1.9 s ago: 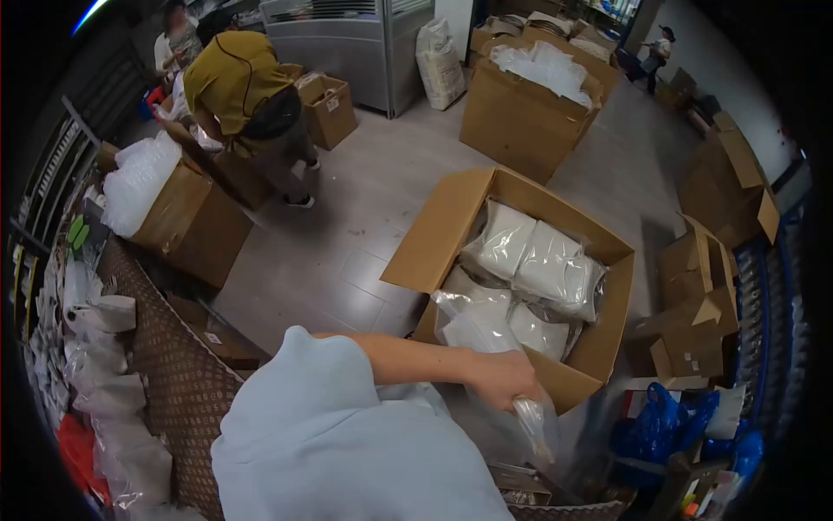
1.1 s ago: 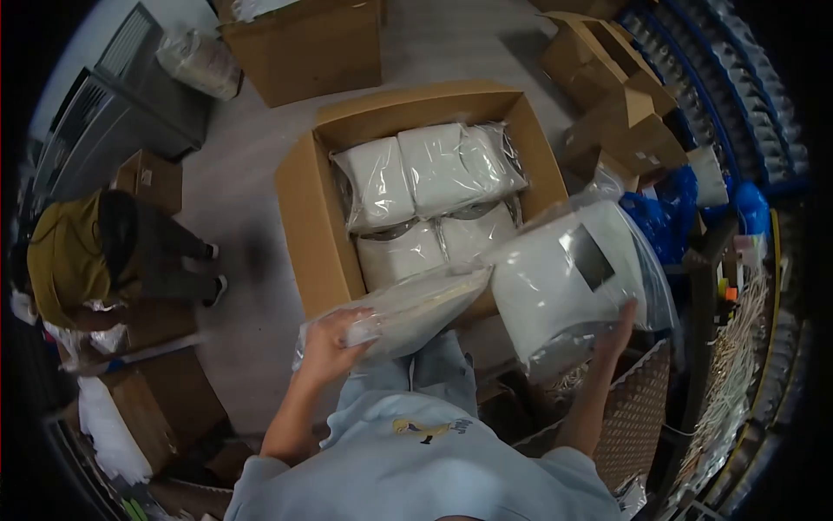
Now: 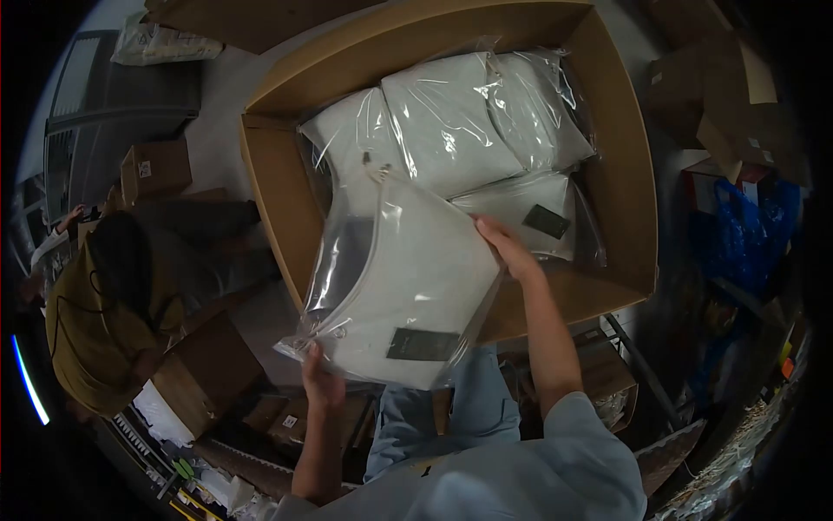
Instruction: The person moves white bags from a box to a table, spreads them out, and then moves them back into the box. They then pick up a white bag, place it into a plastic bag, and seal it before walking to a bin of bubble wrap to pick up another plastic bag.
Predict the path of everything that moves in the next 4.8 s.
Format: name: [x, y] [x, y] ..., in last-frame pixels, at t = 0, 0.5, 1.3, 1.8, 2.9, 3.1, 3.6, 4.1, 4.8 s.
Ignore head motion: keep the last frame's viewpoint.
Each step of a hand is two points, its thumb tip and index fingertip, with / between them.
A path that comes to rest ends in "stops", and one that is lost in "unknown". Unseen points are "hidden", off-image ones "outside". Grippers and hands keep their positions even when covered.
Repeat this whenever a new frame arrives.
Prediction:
open cardboard box: [449, 176] [449, 176] [412, 193] [429, 185] [406, 156] [430, 150] [465, 179] [466, 287] outside
white handbag in clear plastic: [404, 280] [396, 265] [411, 238] [411, 238] [411, 238] [411, 238] [411, 238] [411, 238] hidden
left hand: [318, 349]/[320, 327] [386, 366]/[389, 359] [310, 302]/[272, 290] [318, 291]/[303, 268] [331, 252]/[317, 231] [338, 252]/[323, 236] [330, 241]/[331, 237] [322, 327]/[326, 321] outside
right hand: [479, 221]/[469, 220] [396, 268]/[394, 227] [528, 280]/[553, 259] [591, 303]/[593, 296] [517, 286]/[531, 284] [522, 285]/[529, 282] [474, 295]/[494, 310] [358, 483]/[372, 476] outside

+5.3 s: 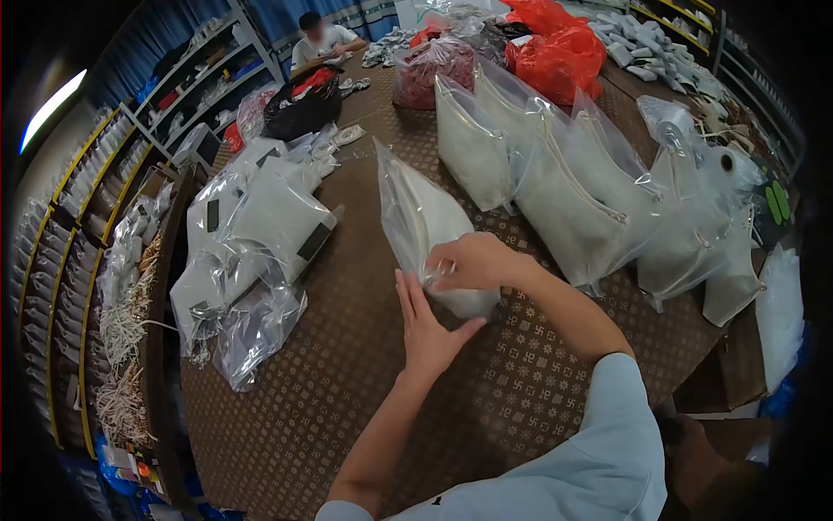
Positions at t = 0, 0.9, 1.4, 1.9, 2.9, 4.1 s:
white handbag in clear plastic: [429, 234] [309, 373] [203, 431] [210, 439] stops
white handbag in clear plastic: [471, 150] [365, 340] [257, 428] [264, 439] [241, 435] [241, 435]
white handbag in clear plastic: [573, 208] [573, 208] [573, 208] [573, 208] [480, 288] hidden
white handbag in clear plastic: [609, 163] [609, 163] [609, 163] [609, 163] [560, 272] hidden
left hand: [470, 320]/[422, 277] [259, 419]/[246, 406] [207, 449]/[192, 441] [233, 501]/[195, 498] [457, 348]/[455, 333] [582, 208]/[549, 169]
right hand: [447, 256]/[444, 234] [346, 395]/[350, 382] [248, 488]/[241, 477] [358, 465]/[342, 423] [565, 337]/[576, 329] [673, 259]/[675, 232]

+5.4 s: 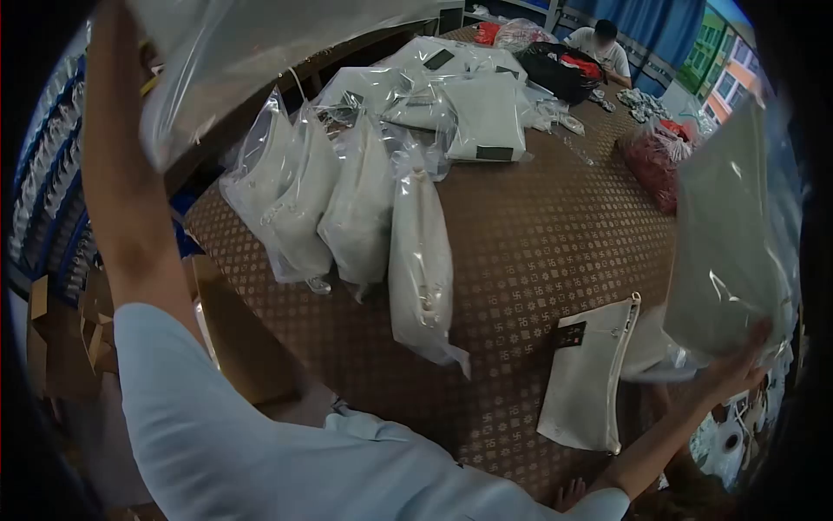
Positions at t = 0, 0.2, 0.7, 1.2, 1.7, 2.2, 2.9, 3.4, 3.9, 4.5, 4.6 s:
white handbag in clear plastic: [258, 182] [258, 182] [258, 182] [258, 182] [258, 182] [258, 182] [258, 182] [258, 182] [258, 182] [275, 179] [270, 172]
white handbag in clear plastic: [260, 52] [142, 119] [197, 199] [206, 219] [208, 222] [204, 249] [209, 231] [212, 195] stops
white handbag in clear plastic: [729, 234] [618, 123] [245, 75] [230, 164] [253, 134] stops
white handbag in clear plastic: [673, 245] [673, 245] [673, 245] [673, 245] [673, 245] [616, 255] [500, 187] [426, 131] stops
white handbag in clear plastic: [484, 117] [484, 117] [484, 117] [484, 117] [484, 117] [484, 117] [484, 117] [484, 117] [475, 129] [483, 185] [483, 185]
right hand: [766, 318]/[771, 311] [730, 189]/[730, 183] [240, 48]/[251, 46] [212, 177]/[222, 166] [509, 218]/[512, 215] [580, 276]/[592, 254] [523, 224]/[529, 229] [438, 164]/[439, 162] [469, 166]/[475, 168] [453, 234]/[461, 231] [448, 214]/[457, 211]

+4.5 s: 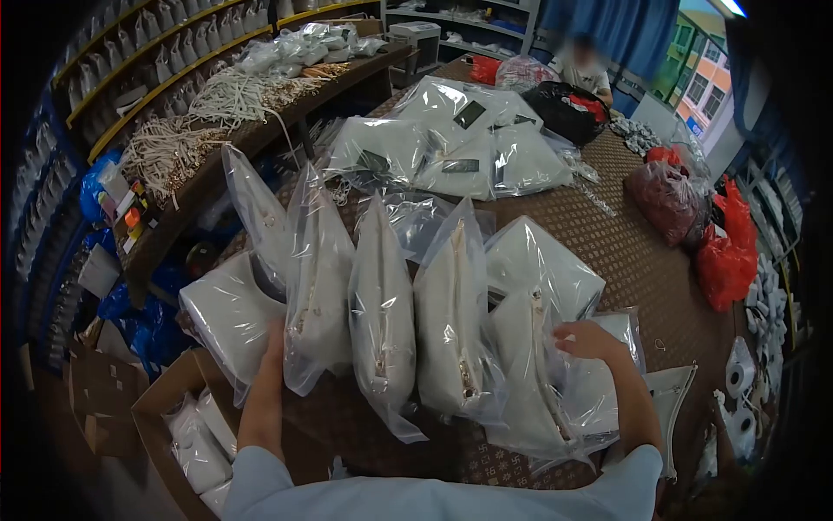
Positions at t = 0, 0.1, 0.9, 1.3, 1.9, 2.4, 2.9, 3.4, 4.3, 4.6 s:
white handbag in clear plastic: [531, 371] [537, 375] [519, 313] [531, 337] stops
white handbag in clear plastic: [232, 315] [232, 315] [243, 318] [243, 312] [238, 302] [243, 313] [248, 327] [283, 167] stops
white handbag in clear plastic: [377, 150] [377, 150] [377, 150] [377, 150] [377, 150] [377, 150] [377, 150] [377, 150] [381, 162] [350, 169]
white handbag in clear plastic: [458, 167] [458, 167] [458, 167] [458, 167] [458, 167] [458, 167] [458, 167] [458, 167] [469, 183] [442, 220]
left hand: [301, 325]/[301, 320] [304, 323]/[305, 317] [196, 286]/[191, 282] [183, 276]/[193, 276] [208, 297]/[210, 278] [202, 263]/[211, 265] [194, 233]/[200, 238] [249, 183]/[255, 187] [349, 127]/[376, 125] [338, 122]/[357, 126]
right hand: [560, 349]/[562, 341] [559, 334]/[562, 325] [463, 279]/[471, 266] [303, 258]/[311, 250] [190, 291]/[195, 288] [210, 258]/[213, 258] [222, 257]/[223, 256] [263, 123]/[269, 124] [428, 186]/[426, 197] [392, 210]/[391, 221]

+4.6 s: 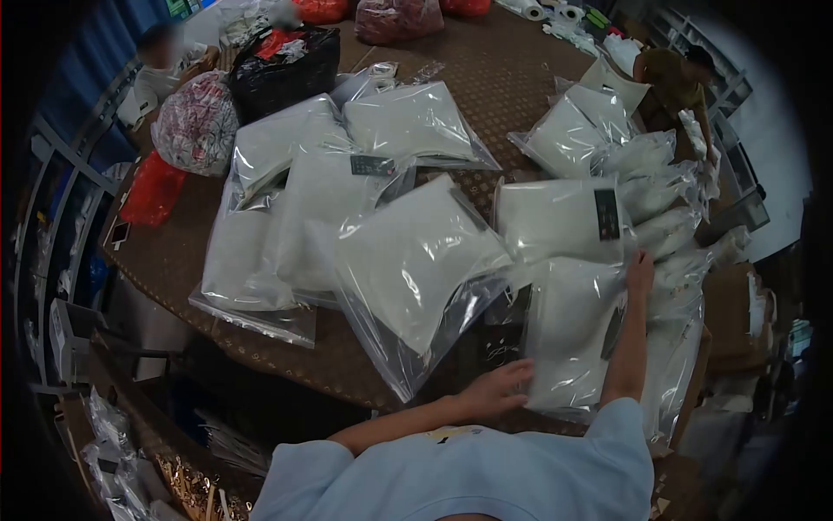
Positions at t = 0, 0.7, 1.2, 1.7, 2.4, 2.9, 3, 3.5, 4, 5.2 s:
white handbag in clear plastic: [575, 332] hidden hidden hidden [558, 369] stops
white handbag in clear plastic: [419, 267] [452, 247] [519, 233] [507, 259] stops
white handbag in clear plastic: [410, 124] [407, 126] [492, 122] [484, 130] stops
white handbag in clear plastic: [332, 215] [332, 215] [332, 215] [332, 215] [372, 241] [379, 208] stops
white handbag in clear plastic: [245, 260] [245, 260] [245, 260] [249, 260] [323, 268] stops
white handbag in clear plastic: [286, 137] [286, 137] [286, 137] [286, 137] [286, 137] [301, 146] [301, 143] [266, 154] [234, 154] [204, 248]
left hand: [518, 400]/[524, 359] [445, 300]/[441, 301] [529, 311]/[537, 316] [226, 264]/[203, 258] [291, 355]/[325, 329] [277, 178]/[274, 176] [275, 178]/[280, 177] [220, 174]/[235, 170] [163, 259]/[176, 233] [189, 318]/[198, 301]
right hand: [635, 246]/[636, 246] [472, 163]/[476, 162] [567, 127]/[569, 125] [409, 279]/[422, 266] [410, 290]/[409, 291] [426, 344]/[429, 347] [426, 343]/[428, 347] [422, 339]/[426, 346] [418, 355]/[419, 356] [463, 441]/[458, 439]

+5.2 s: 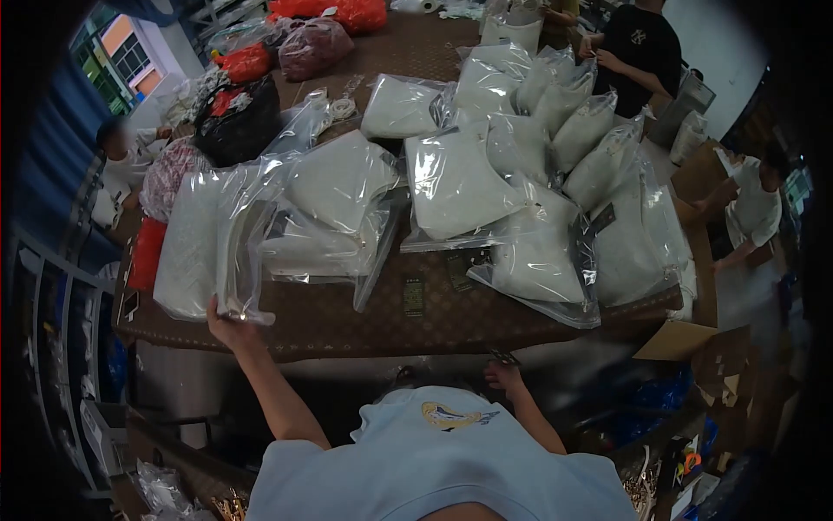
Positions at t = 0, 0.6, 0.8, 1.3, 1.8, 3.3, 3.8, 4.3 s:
white handbag in clear plastic: [215, 245] [238, 274] stops
left hand: [212, 299]/[218, 287] [298, 243]/[286, 230] [310, 229]/[297, 216] [455, 205]/[449, 181] [453, 203]/[445, 179] [455, 199]/[446, 177] [452, 200]/[444, 178] [448, 198]/[441, 178]
right hand: [491, 363]/[487, 366] [478, 348]/[478, 353] [489, 355]/[485, 359] [540, 316]/[534, 319] [524, 169]/[528, 167] [596, 100]/[612, 91] [654, 155]/[671, 151] [627, 310]/[631, 304]

